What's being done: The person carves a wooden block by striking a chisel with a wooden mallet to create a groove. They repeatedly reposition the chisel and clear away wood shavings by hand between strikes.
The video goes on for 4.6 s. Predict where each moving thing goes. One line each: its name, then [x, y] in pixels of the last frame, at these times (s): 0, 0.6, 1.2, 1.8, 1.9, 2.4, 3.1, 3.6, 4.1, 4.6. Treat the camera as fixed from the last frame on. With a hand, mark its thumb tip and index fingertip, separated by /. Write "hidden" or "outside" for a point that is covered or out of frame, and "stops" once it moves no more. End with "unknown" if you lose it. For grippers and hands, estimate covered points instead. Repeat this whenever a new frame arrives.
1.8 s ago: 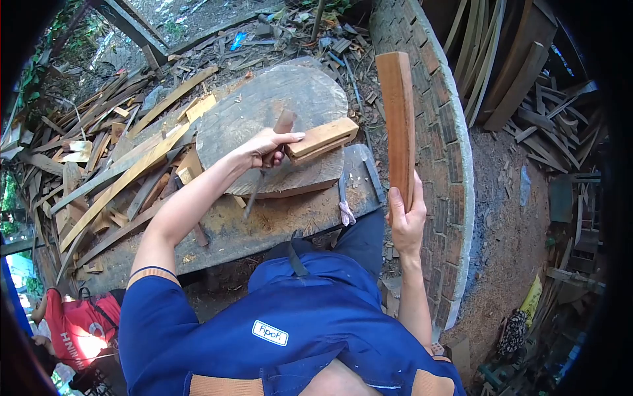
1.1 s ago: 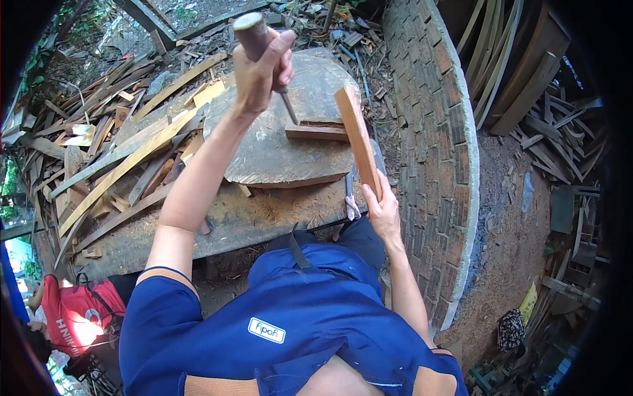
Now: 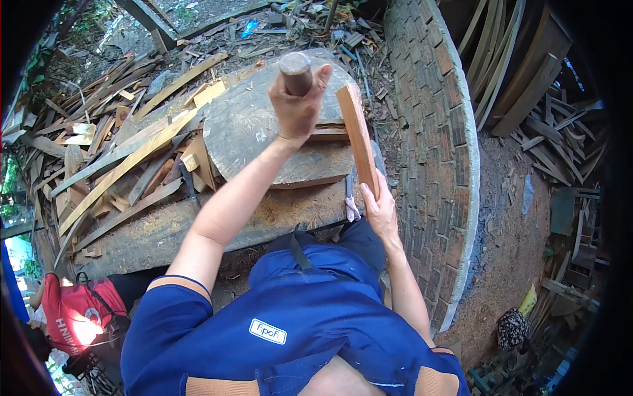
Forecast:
wooden-handled chisel: [298, 81] [310, 93] [287, 119] [253, 100] [252, 90] [278, 87] [314, 98] [308, 109] [316, 195] [251, 117]
long wooden mallet bar: [360, 140] [338, 75] [344, 120] [340, 125] [340, 125] [340, 125] [337, 79] [368, 82] [336, 120] [334, 111]
left hand: [327, 68]/[313, 75] [336, 85]/[322, 84] [319, 103]/[311, 109] [265, 72]/[263, 85] [260, 64]/[257, 74] [306, 77]/[298, 83] [338, 96]/[330, 86] [331, 102]/[323, 106] [344, 196]/[330, 194] [242, 88]/[241, 101]
right hand: [364, 185]/[375, 166] [378, 160]/[392, 102] [359, 165]/[370, 137] [357, 171]/[368, 142] [356, 171]/[367, 142] [354, 171]/[365, 145] [372, 155]/[388, 100] [372, 156]/[390, 112] [354, 164]/[364, 135] [347, 151]/[360, 126]

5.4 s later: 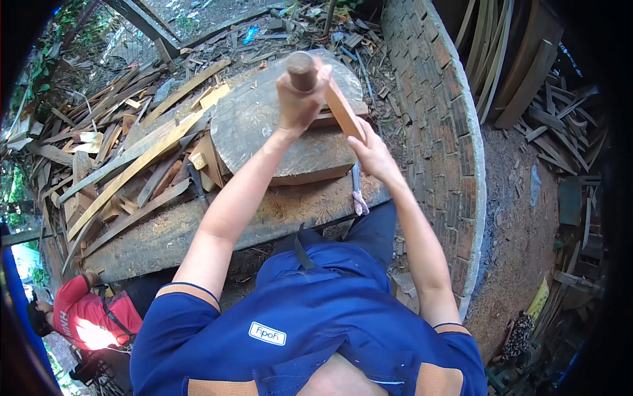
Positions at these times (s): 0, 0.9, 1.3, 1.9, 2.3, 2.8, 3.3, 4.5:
wooden-handled chisel: [303, 77] [288, 82] [269, 75] [284, 61] [288, 58] [299, 58] [264, 70] [314, 51]
long wooden mallet bar: [341, 107] [383, 76] [349, 108] [350, 109] [349, 108] [324, 25] [343, 76] [363, 53]
left hand: [329, 68]/[323, 75] [313, 68]/[308, 77] [265, 43]/[263, 52] [252, 28]/[281, 33] [295, 25]/[298, 39] [319, 41]/[313, 42] [262, 41]/[258, 45] [332, 42]/[325, 44]
right hand: [348, 137]/[355, 116] [391, 137]/[402, 102] [363, 148]/[372, 123] [363, 149]/[372, 124] [364, 150]/[373, 125] [367, 68]/[365, 35] [363, 119]/[369, 96] [378, 91]/[381, 77]

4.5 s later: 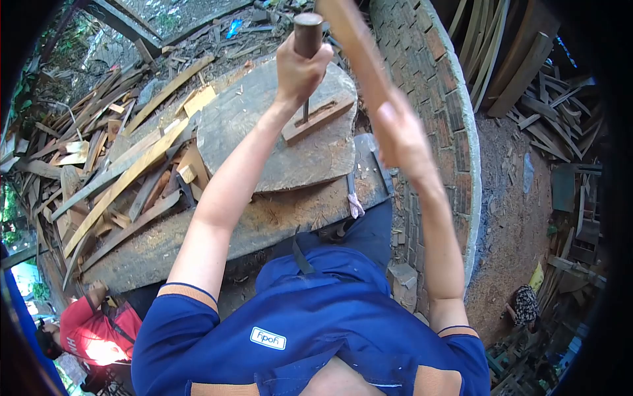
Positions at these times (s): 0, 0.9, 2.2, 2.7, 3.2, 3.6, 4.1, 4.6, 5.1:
wooden-handled chisel: [307, 57] [258, 75] [373, 335] [362, 322] [331, 104] [289, 63] [291, 64] [313, 55] [295, 58]
long wooden mallet bar: [363, 61] [341, 103] [338, 106] [337, 105] [344, 114] [338, 106] [337, 105] [340, 26] [356, 48]
left hand: [327, 47]/[319, 49] [257, 45]/[250, 48] [376, 360]/[385, 352] [358, 348]/[369, 340] [374, 130]/[364, 124] [302, 30]/[297, 47] [311, 37]/[305, 50] [333, 43]/[325, 46] [313, 35]/[306, 37]
right hand: [381, 108]/[382, 86] [361, 140]/[367, 116] [352, 148]/[365, 125] [351, 150]/[364, 126] [352, 151]/[365, 129] [351, 150]/[364, 128] [350, 149]/[364, 127] [386, 89]/[391, 48] [375, 103]/[379, 80]

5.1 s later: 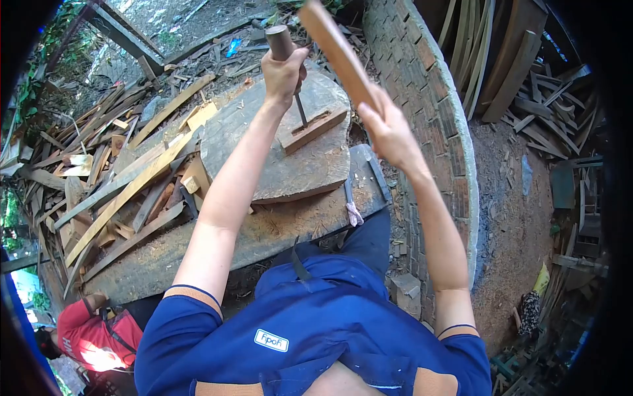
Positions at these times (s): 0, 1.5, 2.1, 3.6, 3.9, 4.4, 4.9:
wooden-handled chisel: [290, 71] [294, 78] [285, 87] [305, 81] [319, 78] [294, 87] [265, 123]
long wooden mallet bar: [343, 59] [354, 63] [324, 66] [340, 117] [397, 48] [350, 66] [335, 116]
left hand: [305, 50]/[299, 52] [305, 53]/[300, 61] [294, 58]/[285, 63] [319, 56]/[315, 68] [337, 63]/[330, 65] [308, 63]/[300, 68] [240, 104]/[247, 113]
right hand: [362, 108]/[367, 87] [368, 101]/[369, 84] [366, 117]/[368, 76] [352, 157]/[359, 132] [398, 88]/[406, 34] [368, 123]/[371, 80] [351, 157]/[359, 130]

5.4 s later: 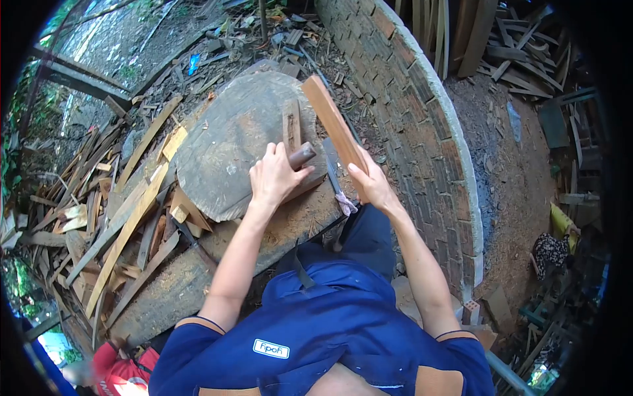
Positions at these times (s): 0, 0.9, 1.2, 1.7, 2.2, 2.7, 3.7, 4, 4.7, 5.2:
wooden-handled chisel: [295, 160] [252, 180] [252, 182] [259, 158] [253, 155] [245, 95] [295, 61] [291, 61] [244, 100] [240, 111]
long wooden mallet bar: [335, 126] [362, 123] [363, 125] [351, 116] [327, 115] [342, 120] [309, 25] [300, 21] [316, 115] [318, 112]
left hand: [308, 171]/[284, 152] [265, 137]/[271, 150] [258, 137]/[269, 148] [271, 167]/[260, 146] [266, 161]/[252, 147] [241, 58]/[240, 66] [318, 58]/[310, 59] [314, 56]/[306, 56] [236, 71]/[229, 77] [207, 84]/[210, 95]
right hand: [351, 165]/[354, 143] [368, 161]/[374, 144] [369, 164]/[377, 147] [360, 159]/[368, 140] [337, 153]/[345, 134] [349, 162]/[358, 142] [359, 71]/[358, 34] [354, 65]/[347, 28] [331, 154]/[335, 130] [332, 151]/[334, 134]

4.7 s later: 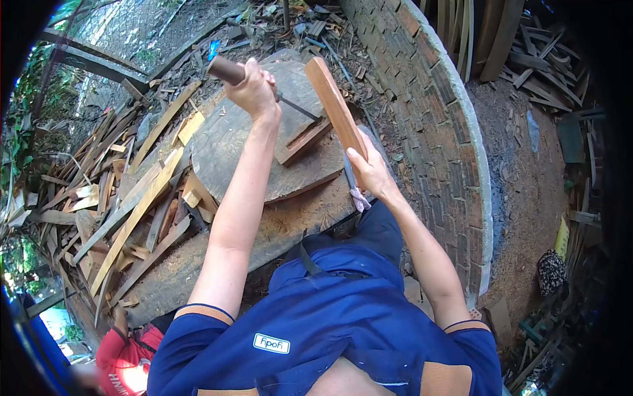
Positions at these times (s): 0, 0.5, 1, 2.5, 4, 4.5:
wooden-handled chisel: [263, 89] [259, 100] [308, 61] [376, 86] [256, 87] [247, 79]
long wooden mallet bar: [336, 109] [339, 106] [341, 106] [519, 83] [313, 104] [320, 107]
left hand: [256, 59]/[250, 65] [226, 71]/[229, 82] [290, 30]/[313, 28] [396, 87]/[388, 73] [234, 61]/[235, 64] [243, 42]/[235, 51]
right hand: [349, 150]/[355, 126] [350, 147]/[354, 129] [351, 146]/[353, 130] [502, 116]/[510, 77] [337, 137]/[339, 113] [337, 131]/[336, 116]

